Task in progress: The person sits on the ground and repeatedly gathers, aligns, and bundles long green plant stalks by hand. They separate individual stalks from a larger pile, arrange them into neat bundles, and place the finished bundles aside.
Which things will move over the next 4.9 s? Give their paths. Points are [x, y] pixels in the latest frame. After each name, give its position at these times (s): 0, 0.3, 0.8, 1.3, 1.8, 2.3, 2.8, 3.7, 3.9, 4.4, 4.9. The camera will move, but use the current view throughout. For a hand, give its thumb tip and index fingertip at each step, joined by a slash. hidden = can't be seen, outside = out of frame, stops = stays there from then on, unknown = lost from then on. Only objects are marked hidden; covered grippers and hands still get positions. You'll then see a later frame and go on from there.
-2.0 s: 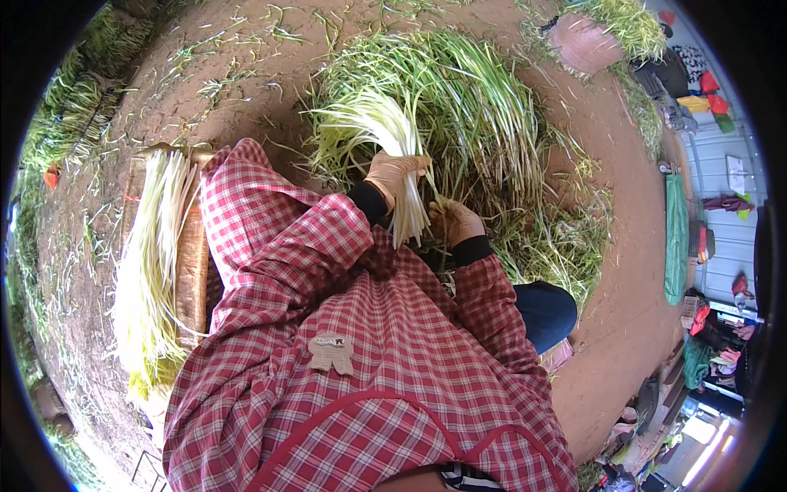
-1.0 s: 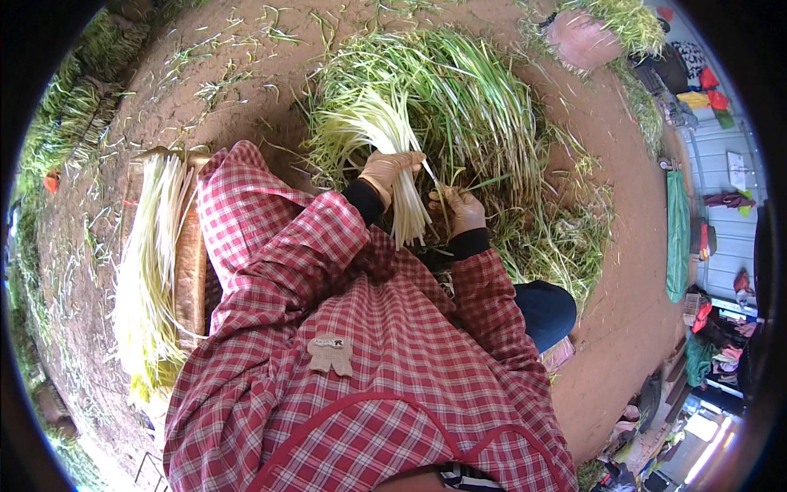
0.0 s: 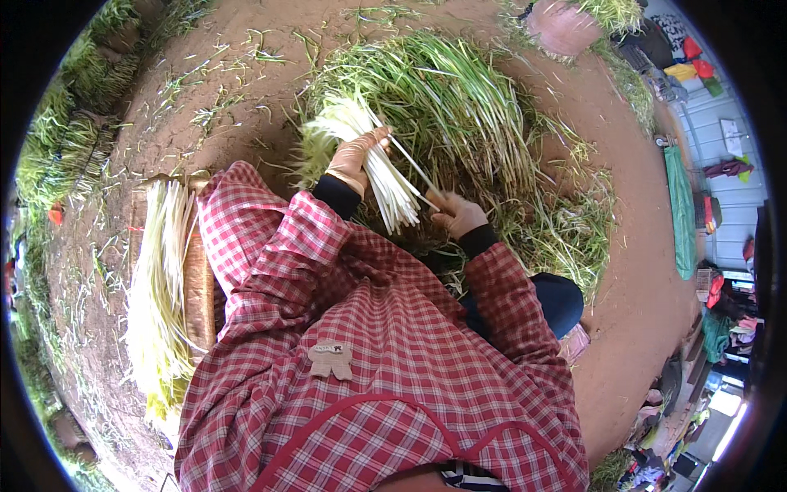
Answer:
bundle of pale yellow stalks: [365, 141] [378, 150] [372, 152] [371, 147] [380, 154] [381, 154] [387, 159] [345, 125] [351, 129] [349, 133] [368, 143]
single plant stalk: hidden hidden hidden hidden [421, 155] [413, 180] [415, 172] [407, 146] [402, 145] [411, 144] [415, 102]
left hand: [380, 130]/[385, 124] [399, 148]/[404, 146] [388, 143]/[396, 140] [399, 152]/[400, 143] [405, 162]/[407, 157] [406, 164]/[408, 165] [412, 174]/[415, 180] [362, 116]/[362, 111] [369, 122]/[369, 116] [371, 129]/[373, 123] [398, 150]/[401, 146]
right hand: [441, 211]/[444, 193] [427, 200]/[441, 205] [429, 171]/[427, 174] [464, 144]/[472, 142] [436, 206]/[437, 202] [441, 191]/[429, 192] [422, 189]/[421, 191] [504, 219]/[511, 215] [526, 235]/[530, 221] [442, 182]/[433, 186] [480, 145]/[461, 156]

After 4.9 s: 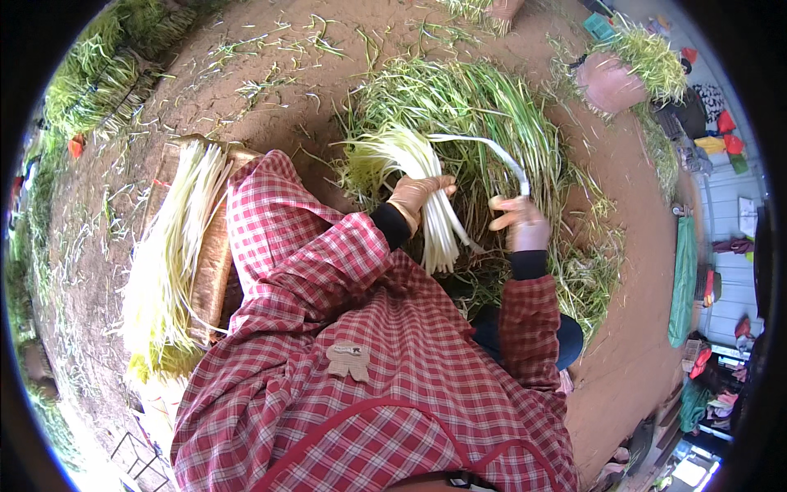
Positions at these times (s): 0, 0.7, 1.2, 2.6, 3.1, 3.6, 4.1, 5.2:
bundle of pale yellow stalks: [418, 166] [405, 121] [465, 237] [493, 223] [489, 224] [496, 222] [502, 231] [488, 224]
left hand: [445, 180]/[449, 177] [468, 174]/[456, 124] [483, 216]/[496, 155] [496, 203]/[493, 199] [510, 178]/[509, 173] [507, 172]/[508, 172] outside [553, 171]/[554, 165]
right hand: [526, 196]/[506, 202] [435, 231]/[460, 183] [500, 211]/[508, 214] [514, 190]/[523, 180] [502, 190]/[514, 175] [515, 186]/[525, 173] [537, 192]/[546, 181] [495, 182]/[507, 163]

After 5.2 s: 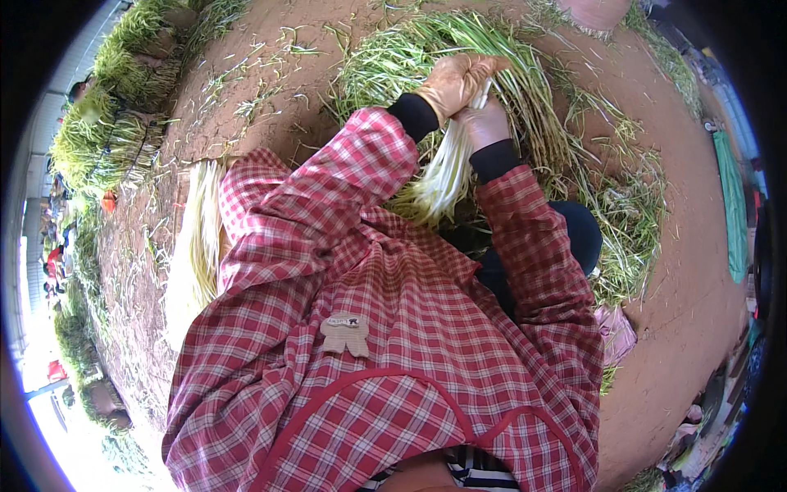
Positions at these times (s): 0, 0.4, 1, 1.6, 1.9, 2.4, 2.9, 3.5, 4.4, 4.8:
bundle of pale yellow stalks: [455, 150] [471, 145] [473, 152] [485, 157] [482, 134] [263, 187] [288, 153] [294, 151] outside [326, 69]
left hand: [495, 71]/[503, 67] [465, 81]/[467, 50] [446, 179]/[448, 160] [360, 104]/[342, 78] [470, 159]/[458, 103] [211, 126]/[239, 103] [192, 112]/[202, 93] [193, 117]/[205, 98] outside [222, 41]/[229, 36]
right hand: [447, 106]/[456, 85] [477, 100]/[478, 81] [514, 92]/[511, 81] [533, 102]/[535, 93] [498, 97]/[497, 76] [421, 338]/[359, 278] [420, 212]/[412, 205] [422, 192]/[421, 193] [565, 176]/[576, 161] [483, 94]/[488, 73]

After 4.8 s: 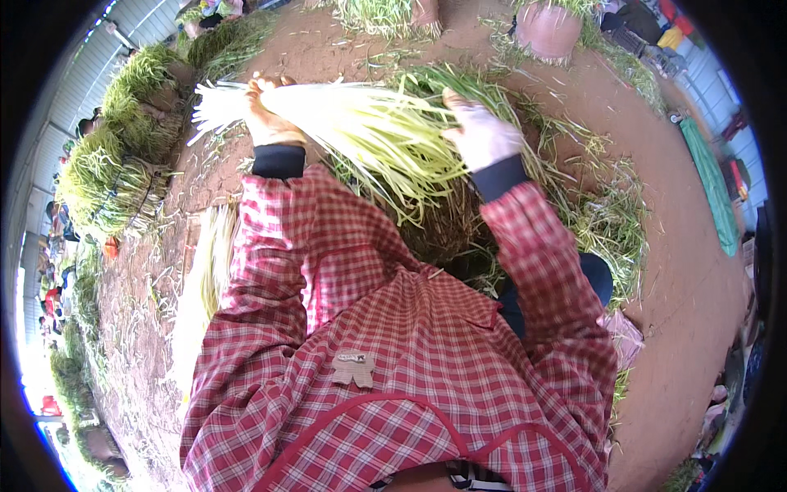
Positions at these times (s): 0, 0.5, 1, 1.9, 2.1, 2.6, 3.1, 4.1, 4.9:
bundle of pale yellow stalks: [332, 119] [330, 197] [332, 199] [328, 199] stops
left hand: [248, 89]/[254, 85] [248, 200]/[253, 199] [253, 203]/[259, 200] [248, 207]/[254, 208] [248, 206]/[253, 205] [249, 204]/[254, 202] [248, 203]/[255, 203] [244, 205]/[250, 203] [244, 200]/[251, 198]
right hand: [457, 131]/[459, 113] [501, 196]/[500, 184] [417, 232]/[423, 217] [407, 231]/[406, 232] [480, 209]/[485, 195] [458, 150]/[455, 148] [422, 179]/[420, 181] [453, 207]/[453, 196] [463, 187]/[463, 183]

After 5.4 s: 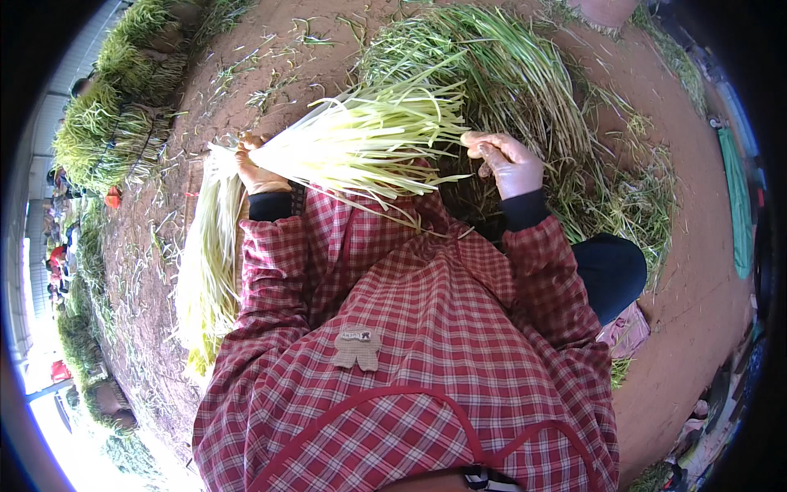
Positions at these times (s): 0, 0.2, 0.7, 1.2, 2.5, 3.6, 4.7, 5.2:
bundle of pale yellow stalks: [332, 145] [331, 146] [324, 164] [318, 167] [322, 168] [322, 171] [310, 176] [303, 178]
left hand: [239, 145]/[247, 138] [239, 146]/[249, 140] [234, 158]/[242, 150] [235, 156]/[240, 152] [232, 159]/[239, 150] [232, 158]/[238, 148] [224, 153]/[232, 142] [223, 150]/[230, 137]
right hand: [480, 141]/[473, 130] [424, 163]/[423, 127] [483, 200]/[476, 184] [470, 184]/[460, 183] [480, 172]/[472, 173] [476, 113]/[473, 102] [441, 95]/[439, 92] [428, 94]/[427, 94]

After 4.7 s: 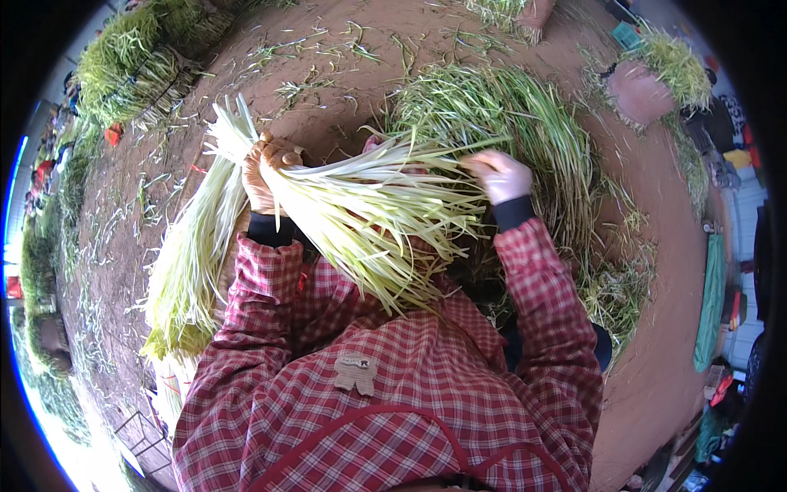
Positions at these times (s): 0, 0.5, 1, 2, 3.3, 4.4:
bundle of pale yellow stalks: [332, 203] [328, 206] [323, 207] [544, 151] [379, 138] [361, 142]
left hand: [252, 148]/[264, 139] [255, 146]/[267, 136] [252, 148]/[263, 140] [556, 62]/[559, 28] [367, 96]/[379, 93] [351, 105]/[359, 103]
right hand: [477, 163]/[476, 159] [469, 162]/[469, 161] [449, 128]/[445, 116] [567, 15]/outside [447, 114]/[437, 98] [434, 135]/[429, 105]

